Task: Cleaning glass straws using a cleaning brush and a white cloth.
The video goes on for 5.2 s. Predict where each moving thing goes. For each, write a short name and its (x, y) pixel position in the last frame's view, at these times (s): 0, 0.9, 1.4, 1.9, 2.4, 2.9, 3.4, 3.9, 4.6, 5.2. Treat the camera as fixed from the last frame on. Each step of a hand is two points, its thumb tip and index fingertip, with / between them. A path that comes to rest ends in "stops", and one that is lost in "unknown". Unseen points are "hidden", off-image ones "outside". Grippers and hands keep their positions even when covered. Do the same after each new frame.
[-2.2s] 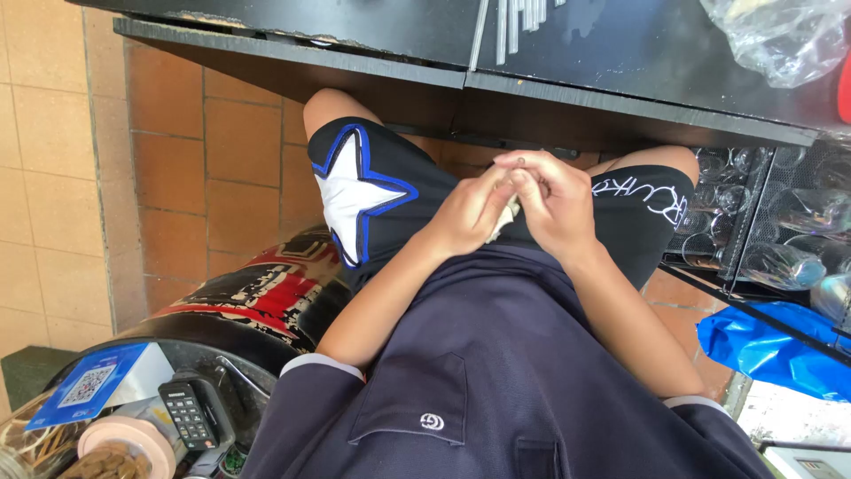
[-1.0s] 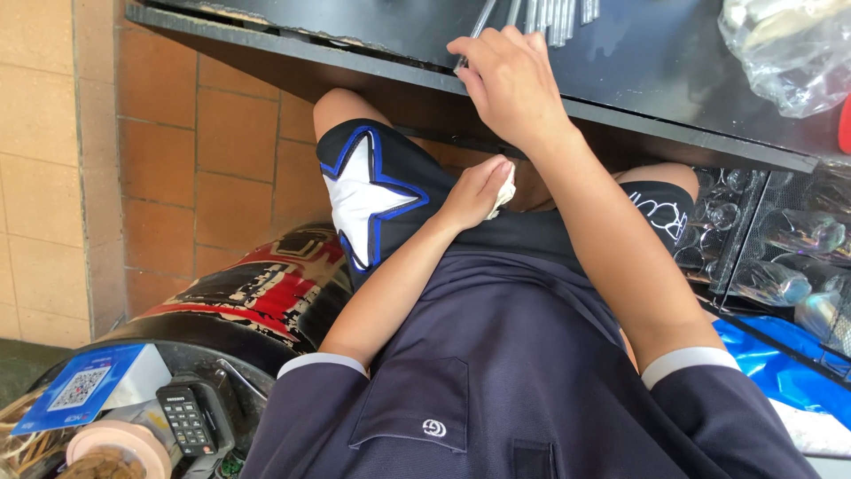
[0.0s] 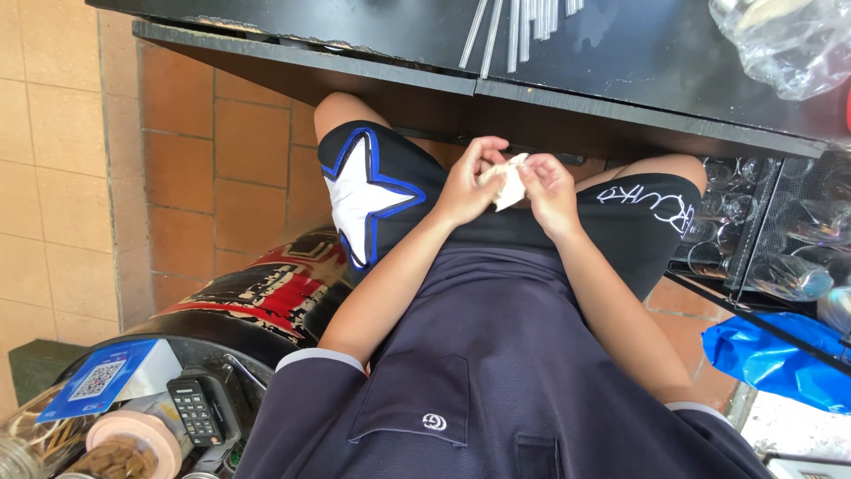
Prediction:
white cloth: (507, 182) (515, 172) (553, 157) (555, 155) (511, 188) (532, 178) (558, 152) (543, 169) (581, 142) (561, 149)
clear glass straw: hidden hidden hidden hidden (437, 39) (549, 153) (567, 142) (559, 147) (549, 161) (556, 156)
left hand: (501, 178)/(504, 144) (490, 148)/(499, 142) (441, 57)/(438, 44) unknown
right hand: (523, 168)/(522, 166) (526, 167)/(511, 149) (540, 162)/(533, 153) (540, 164)/(535, 155) (511, 183)/(507, 166) (535, 173)/(534, 161) (576, 159)/(564, 142) (567, 146)/(548, 140) (616, 119)/(592, 121) (583, 142)/(559, 136)

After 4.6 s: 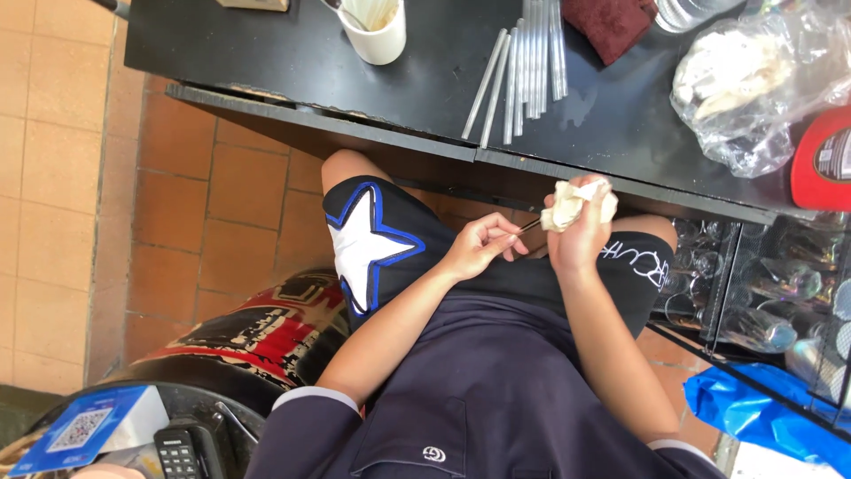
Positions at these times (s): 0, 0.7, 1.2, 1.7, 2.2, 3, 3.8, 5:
white cloth: (574, 204) (556, 205) (578, 211) (535, 223) (577, 210) (544, 213) (519, 240) (567, 223)
right hand: (606, 186)/(585, 186) (576, 201)/(554, 193) (582, 195)/(573, 198) (525, 224)/(519, 213) (573, 195)/(566, 193) (537, 211)/(531, 192) (539, 211)/(516, 223) (572, 202)/(543, 189)

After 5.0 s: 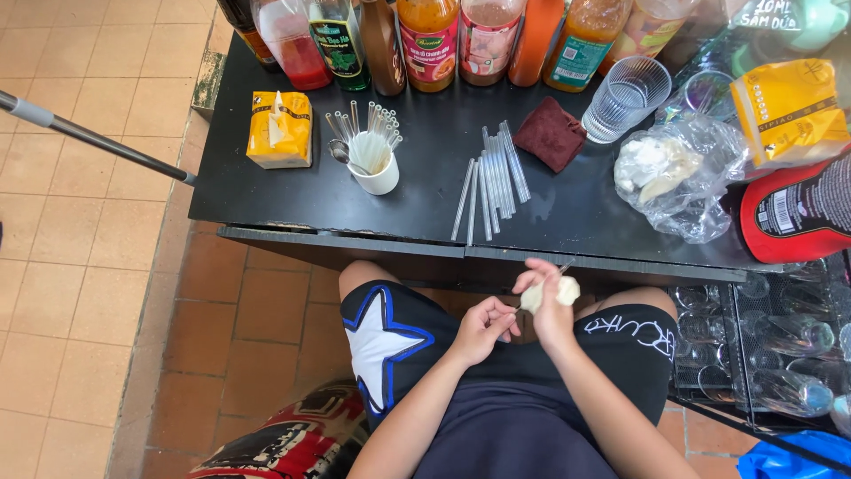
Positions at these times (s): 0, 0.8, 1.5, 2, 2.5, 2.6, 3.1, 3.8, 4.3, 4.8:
white cloth: (549, 293) (551, 287) (528, 304) (568, 283) (565, 284) (555, 286) (531, 294) (560, 288) (566, 280) (527, 300)
right hand: (549, 273)/(524, 266) (564, 262)/(539, 265) (540, 283)/(518, 284) (583, 261)/(560, 257) (577, 261)/(555, 259) (570, 263)/(547, 261) (543, 273)/(523, 273) (575, 264)/(549, 254) (579, 258)/(552, 248) (534, 277)/(509, 271)

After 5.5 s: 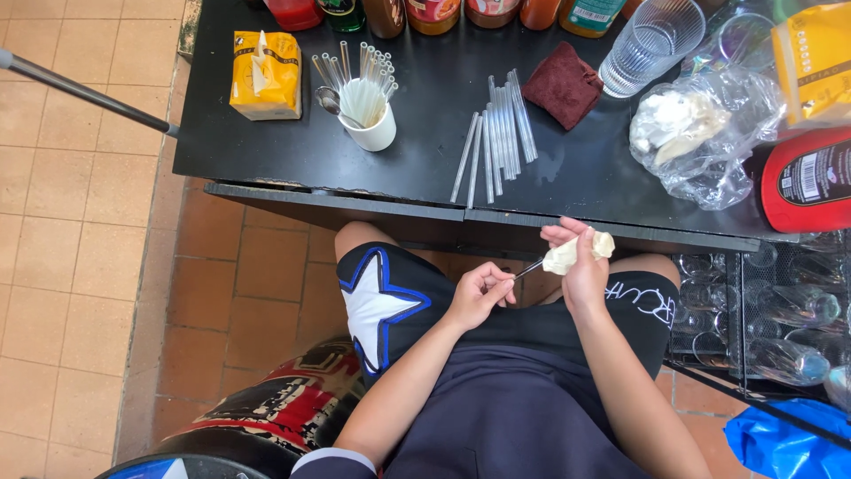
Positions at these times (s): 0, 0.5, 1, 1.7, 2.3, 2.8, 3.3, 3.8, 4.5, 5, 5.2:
white cloth: (574, 253) (542, 261) (521, 273) (529, 273) (567, 254) (547, 253) (533, 266) (527, 279) (502, 293) stops
clear glass straw: (543, 262) (542, 256) (537, 253) (546, 250) (539, 261) (538, 261) (542, 252) (540, 258) (494, 279) stops
left hand: (510, 282)/(511, 283) (506, 279)/(507, 280) (498, 277)/(502, 277) (504, 276)/(506, 280) (511, 283)/(508, 286) (507, 282)/(502, 286) (503, 279)/(500, 283) (506, 283)/(505, 273) (483, 261)/(490, 256) (478, 259)/(467, 278) (473, 255)/(465, 275)
right hand: (593, 228)/(565, 220) (558, 238)/(533, 231) (530, 252)/(503, 248) (543, 251)/(515, 245) (584, 228)/(556, 219) (563, 231)/(535, 227) (544, 247)/(518, 245) (527, 263)/(511, 262) (494, 291)/(489, 285) (499, 293)/(493, 286) (507, 293)/(496, 283)

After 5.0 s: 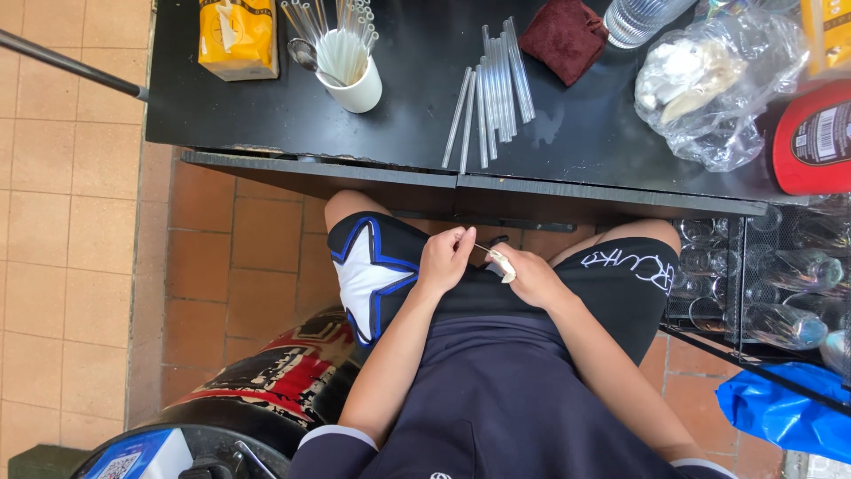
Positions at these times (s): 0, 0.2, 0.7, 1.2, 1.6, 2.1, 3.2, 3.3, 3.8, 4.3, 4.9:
white cloth: (501, 265) (502, 263) (514, 264) (546, 255) (542, 234) (526, 239) (576, 211) (554, 215) (570, 206) (519, 230) (490, 259)
clear glass straw: (488, 250) (486, 247) (490, 247) (490, 235) (532, 224) (529, 221) (541, 237) (537, 231) (540, 231) (532, 218) (476, 234)
left hand: (473, 231)/(462, 251) (468, 228)/(461, 248) (468, 226)/(462, 245) (448, 218)/(453, 241) (488, 237)/(504, 247) (497, 240)/(509, 255) (514, 258)/(522, 269) (511, 255)/(521, 264) (511, 254)/(521, 261) (504, 247)/(513, 248) (483, 236)/(491, 236)
right hand: (496, 266)/(490, 258) (504, 266)/(493, 255) (513, 266)/(500, 249) (540, 258)/(525, 242) (542, 226)/(548, 219) (555, 227)/(526, 227) (595, 198)/(562, 205) (574, 206)/(543, 206) (581, 193)/(554, 200) (524, 224)/(502, 224) (489, 255)/(484, 247)

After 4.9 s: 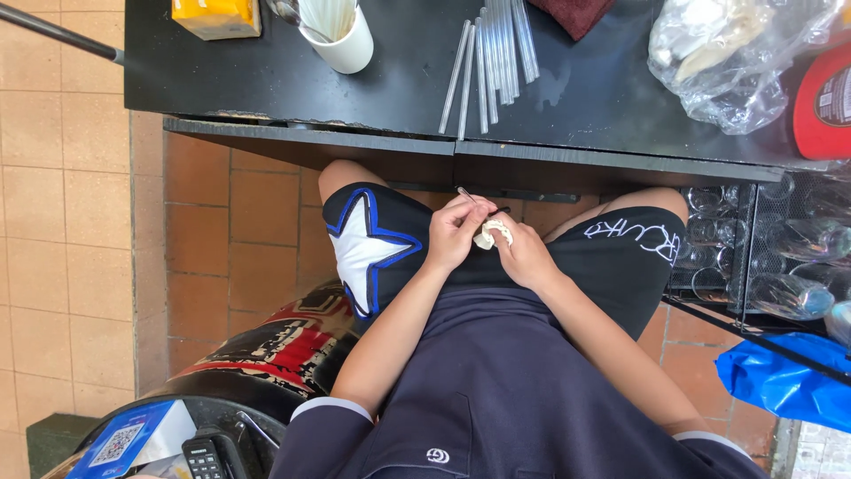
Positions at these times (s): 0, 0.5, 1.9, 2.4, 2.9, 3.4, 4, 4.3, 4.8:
white cloth: (493, 233) (509, 231) (512, 230) (513, 222) (527, 200) (585, 179) (522, 203) (558, 181) (519, 199)
clear glass straw: (479, 208) (397, 109) (446, 89) stops
clear glass straw: hidden hidden hidden (330, 16) (530, 181) (543, 218) (529, 187) (531, 208) (528, 183)
left hand: (485, 209)/(494, 209) (397, 114)/(411, 104) outside/(332, 7) (301, 18)/(295, 23) (491, 209)/(490, 212) (523, 236)/(522, 235) (509, 224)/(513, 237) (512, 224)/(511, 243) (505, 219)/(506, 238)
right hand: (492, 229)/(486, 221) (506, 225)/(498, 229) (517, 220)/(497, 226) (519, 215)/(496, 222) (541, 194)/(516, 178) (577, 168)/(564, 180) (542, 189)/(509, 192) (571, 166)/(536, 177) (531, 189)/(502, 191)

